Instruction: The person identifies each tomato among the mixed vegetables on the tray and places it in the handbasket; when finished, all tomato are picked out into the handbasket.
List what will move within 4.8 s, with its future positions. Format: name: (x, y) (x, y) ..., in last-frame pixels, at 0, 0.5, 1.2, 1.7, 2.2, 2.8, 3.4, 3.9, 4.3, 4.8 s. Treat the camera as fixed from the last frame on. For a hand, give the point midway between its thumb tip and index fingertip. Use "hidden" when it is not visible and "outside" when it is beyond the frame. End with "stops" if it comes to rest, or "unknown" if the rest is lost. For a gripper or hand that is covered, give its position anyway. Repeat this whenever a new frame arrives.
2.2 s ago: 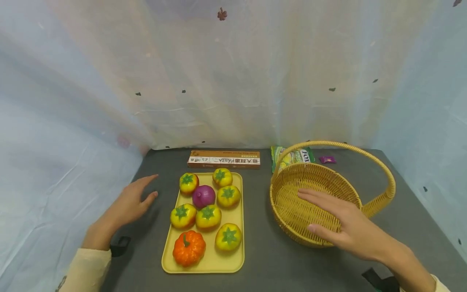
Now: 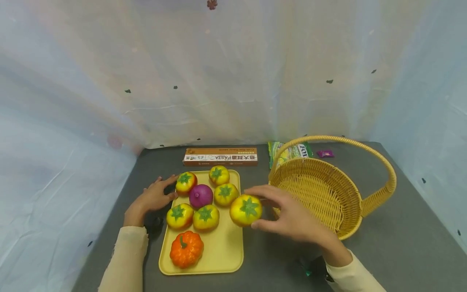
yellow-red tomato: (246, 210) (280, 190) (287, 198) (282, 202) stops
yellow-red tomato: (225, 195) (225, 195) (225, 195) (225, 195) (225, 195) (225, 195) (224, 194) (226, 195) (276, 204) (309, 213)
right hand: (244, 211) (281, 190) (288, 192) (273, 188) (230, 183) (222, 185) (221, 191) (226, 193) (278, 202) (311, 212)

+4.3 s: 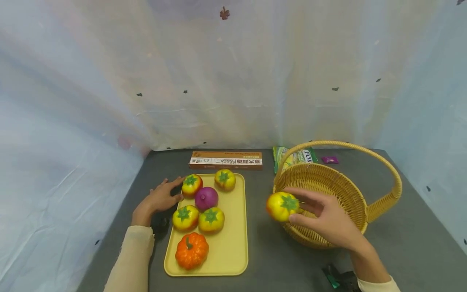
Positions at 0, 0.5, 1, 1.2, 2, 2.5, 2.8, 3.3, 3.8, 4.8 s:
yellow-red tomato: (282, 207) (315, 217) (306, 221) (299, 215) (296, 210) stops
yellow-red tomato: (212, 220) (212, 220) (212, 220) (212, 220) (212, 220) (212, 220) (212, 220) (210, 221) (224, 224) (328, 223)
right hand: (284, 204) (316, 216) (302, 221) (296, 216) (276, 209) (224, 214) (210, 215) (208, 220) (224, 223) (328, 220)

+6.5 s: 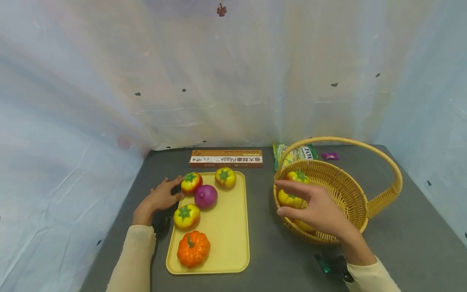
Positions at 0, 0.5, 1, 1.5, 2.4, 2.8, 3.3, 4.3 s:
yellow-red tomato: (225, 178) (225, 178) (225, 178) (226, 177) (284, 197) (338, 212) (321, 224) (315, 224)
right hand: (274, 197) (230, 179) (221, 171) (223, 175) (285, 194) (335, 207) (318, 220) (304, 212)

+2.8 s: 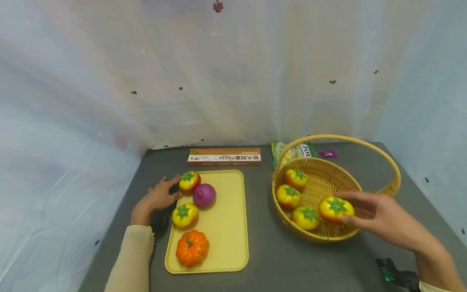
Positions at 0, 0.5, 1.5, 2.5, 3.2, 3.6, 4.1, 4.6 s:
yellow-red tomato: (336, 210) (319, 222) (312, 224) stops
yellow-red tomato: (185, 216) (185, 216) (185, 216) (185, 216) (185, 216) (185, 217) (236, 202) (309, 191)
right hand: (333, 205) (316, 219) (303, 210) (200, 211) (184, 214) (183, 215) (237, 201) (310, 191)

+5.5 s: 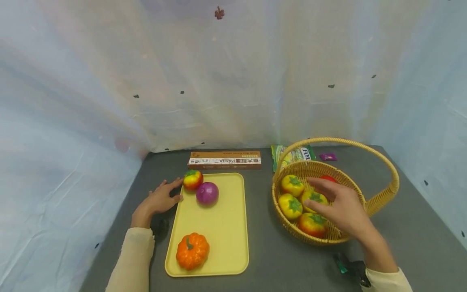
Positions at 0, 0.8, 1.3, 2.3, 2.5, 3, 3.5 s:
yellow-red tomato: (193, 179) (193, 179) (193, 180) (212, 179) (244, 188) (332, 207) (338, 216)
right hand: (302, 191) (205, 183) (192, 182) (213, 178) (246, 188) (333, 208) (337, 218)

